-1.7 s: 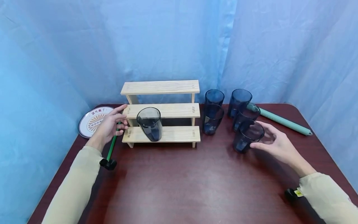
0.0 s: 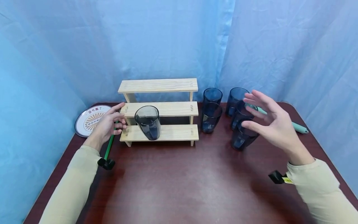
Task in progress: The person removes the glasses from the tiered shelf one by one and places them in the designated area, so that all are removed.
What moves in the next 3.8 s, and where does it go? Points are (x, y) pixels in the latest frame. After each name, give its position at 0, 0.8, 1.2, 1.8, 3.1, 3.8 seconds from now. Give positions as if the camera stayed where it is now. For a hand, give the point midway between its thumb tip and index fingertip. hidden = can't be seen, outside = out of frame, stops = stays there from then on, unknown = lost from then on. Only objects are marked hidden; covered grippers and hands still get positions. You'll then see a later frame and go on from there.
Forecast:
dark translucent drinking glass: (148, 122) (148, 122) (148, 122) (148, 122) (153, 123) (198, 127)
right hand: (250, 109) (164, 112) (156, 114) (152, 117) (157, 118) (202, 123)

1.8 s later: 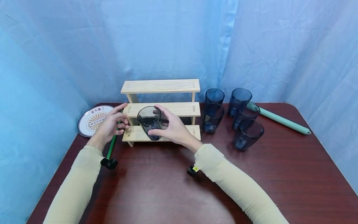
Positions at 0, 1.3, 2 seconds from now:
dark translucent drinking glass: (150, 123) (155, 124) (200, 127)
right hand: (155, 118) (160, 119) (204, 123)

